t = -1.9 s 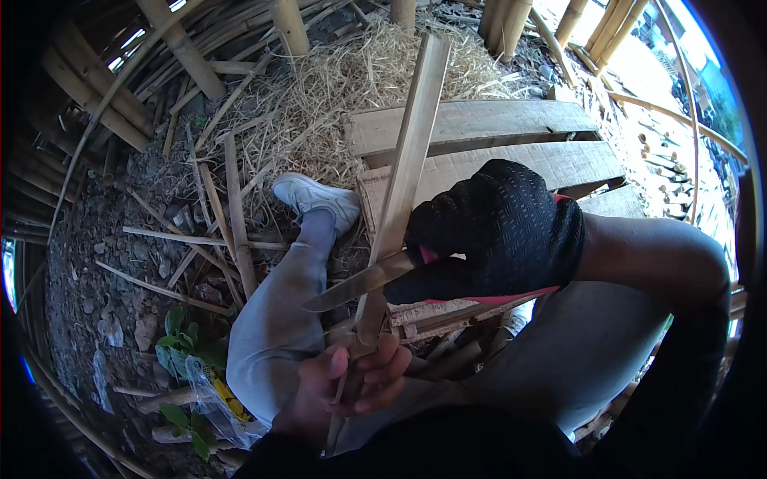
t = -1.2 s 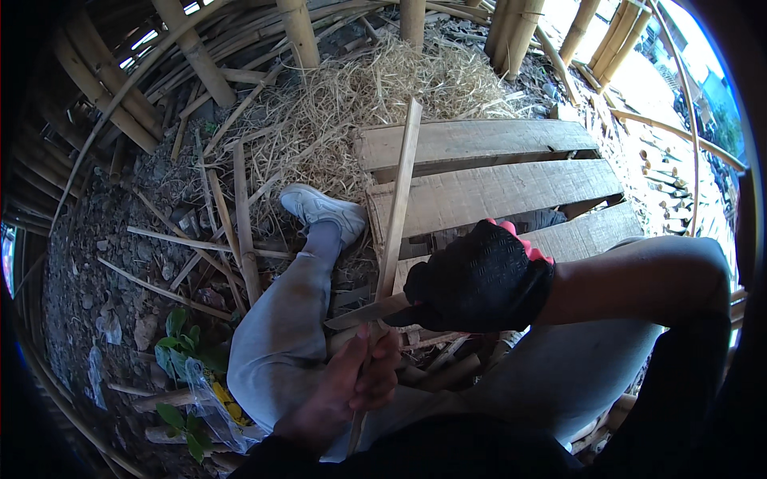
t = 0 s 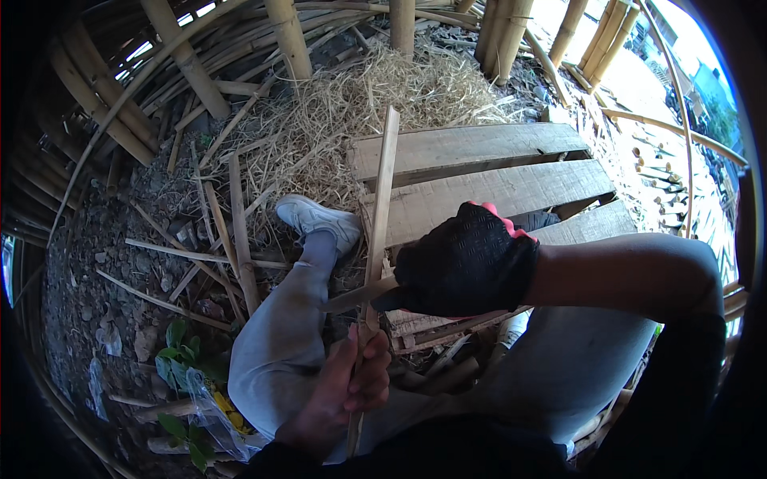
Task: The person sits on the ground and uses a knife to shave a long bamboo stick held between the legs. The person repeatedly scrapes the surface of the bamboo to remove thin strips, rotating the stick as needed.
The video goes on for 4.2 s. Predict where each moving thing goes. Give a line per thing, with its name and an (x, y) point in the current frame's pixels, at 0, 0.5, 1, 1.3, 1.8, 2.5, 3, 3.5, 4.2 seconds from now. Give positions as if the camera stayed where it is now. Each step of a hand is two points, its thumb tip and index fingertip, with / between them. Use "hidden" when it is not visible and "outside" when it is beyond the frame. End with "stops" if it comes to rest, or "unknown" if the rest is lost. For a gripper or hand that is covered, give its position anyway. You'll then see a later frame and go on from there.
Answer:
long flat bamboo strip: (373, 275) (382, 275) (380, 279) (392, 285) (396, 283) (391, 289) (385, 289) (396, 290) (378, 281)
knife with pink handle: (381, 289) (383, 284) (393, 244) (396, 246) (486, 97) (411, 190) (408, 186) (468, 113) (390, 256)
left hand: (343, 319)/(368, 352) (352, 322)/(373, 356) (354, 321)/(374, 354) (360, 323)/(380, 357) (359, 331)/(378, 365) (364, 324)/(379, 356) (360, 323)/(372, 357) (360, 330)/(370, 366) (349, 320)/(364, 352)
right hand: (399, 286)/(434, 258) (406, 275)/(432, 245) (418, 235)/(435, 215) (415, 230)/(449, 208) (477, 106)/(503, 117) (418, 213)/(444, 203) (415, 217)/(440, 203) (452, 141)/(484, 145) (402, 273)/(433, 250)

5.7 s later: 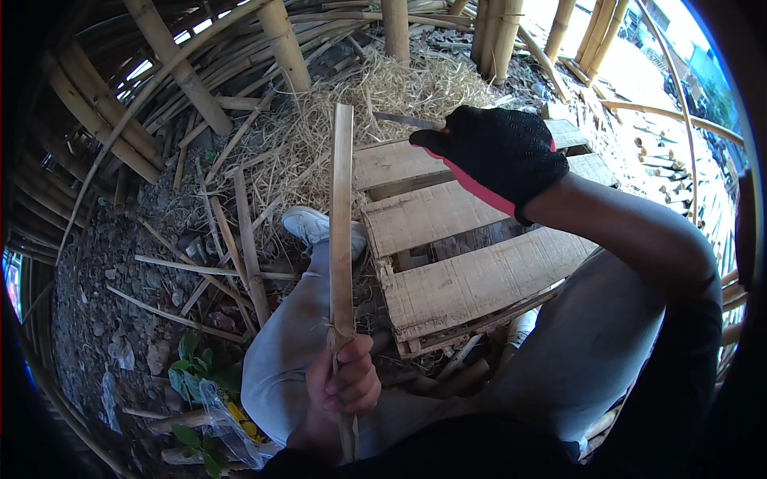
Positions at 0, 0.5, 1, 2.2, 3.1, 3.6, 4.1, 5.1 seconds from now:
long flat bamboo strip: (342, 278) (377, 292) (332, 295) (377, 298) (368, 293) (375, 294) (383, 297) (355, 286)
knife with pink handle: (425, 125) (380, 293) (372, 276) (373, 236) (382, 216) (391, 211) (386, 234) (357, 231)
left hand: (320, 337)/(335, 366) (354, 332)/(366, 359) (322, 330)/(334, 355) (359, 336)/(370, 365) (351, 334)/(362, 365) (352, 337)/(363, 369) (364, 341)/(369, 370) (344, 332)/(353, 363)
right hand: (414, 162)/(426, 156) (401, 298)/(418, 272) (395, 287)/(423, 263) (388, 253)/(420, 235) (391, 253)/(421, 231) (403, 222)/(439, 202) (399, 214)/(437, 188) (391, 234)/(413, 211)

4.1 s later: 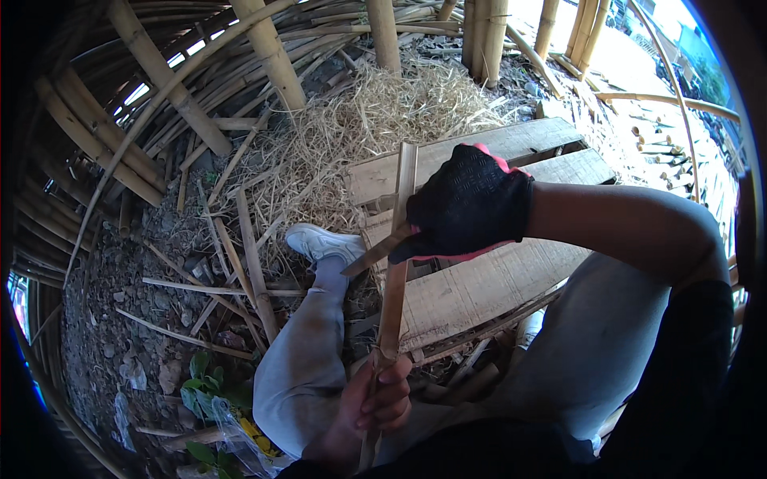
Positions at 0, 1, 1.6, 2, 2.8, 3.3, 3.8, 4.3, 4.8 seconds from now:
long flat bamboo strip: (392, 304) (364, 293) (385, 303) (376, 303) (347, 299) (369, 300) (376, 304) stops
knife with pink handle: (393, 242) (363, 240) (389, 246) (398, 182) (379, 253) (377, 262) (375, 270) (377, 227) (389, 217)
left hand: (373, 347)/(378, 376) (354, 339)/(362, 369) (368, 342)/(380, 372) (362, 346)/(372, 371) (331, 344)/(345, 372) (353, 339)/(364, 364) (363, 342)/(367, 372) (365, 342)/(371, 374) (358, 343)/(363, 374)
right hand: (405, 222)/(443, 194) (396, 243)/(418, 219) (407, 244)/(430, 230) (407, 219)/(429, 211) (403, 278)/(425, 255) (401, 275)/(423, 249) (399, 278)/(426, 255) (404, 241)/(433, 228) (410, 236)/(438, 221)

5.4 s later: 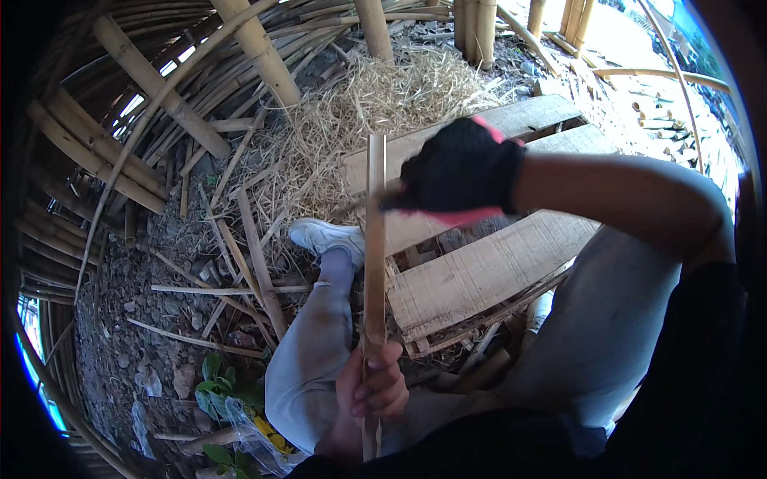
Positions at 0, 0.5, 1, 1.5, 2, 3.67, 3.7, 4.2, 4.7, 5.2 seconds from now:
long flat bamboo strip: (375, 296) (379, 297) (341, 289) (349, 289) (353, 290) (358, 288) stops
knife with pink handle: (381, 196) (437, 105) (406, 223) (455, 206) (442, 215) (416, 149) (416, 152) (436, 156) (431, 159) (439, 157)
left hand: (364, 342)/(370, 371) (361, 345)/(371, 375) (326, 338)/(342, 362) (333, 334)/(349, 360) (340, 330)/(353, 357) (346, 327)/(356, 354) stops
right hand: (401, 241)/(432, 219) (427, 122)/(466, 122) (451, 214)/(424, 196) (483, 200)/(475, 183) (483, 201)/(448, 190) (452, 153)/(425, 131) (449, 153)/(424, 130) (466, 166)/(470, 159) (455, 164)/(462, 147) (475, 125)/(447, 140)

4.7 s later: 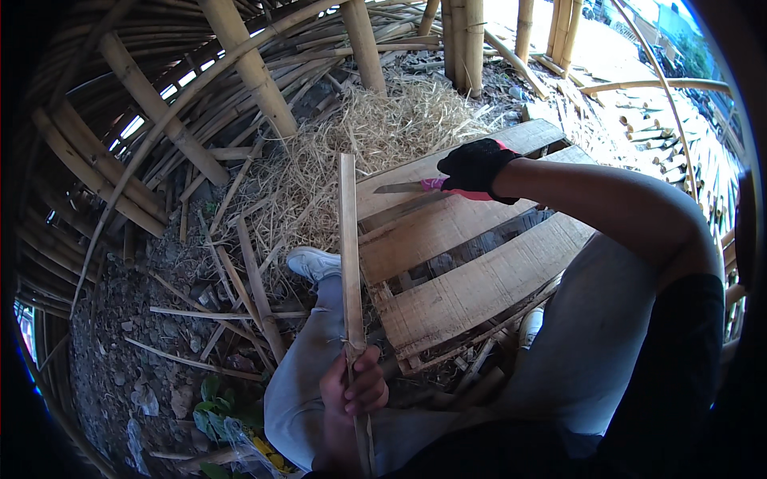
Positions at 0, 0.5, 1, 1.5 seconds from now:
right hand: (445, 189)/(451, 174) (457, 155)/(433, 169) (452, 78)/(422, 157) (417, 258)/(378, 185)

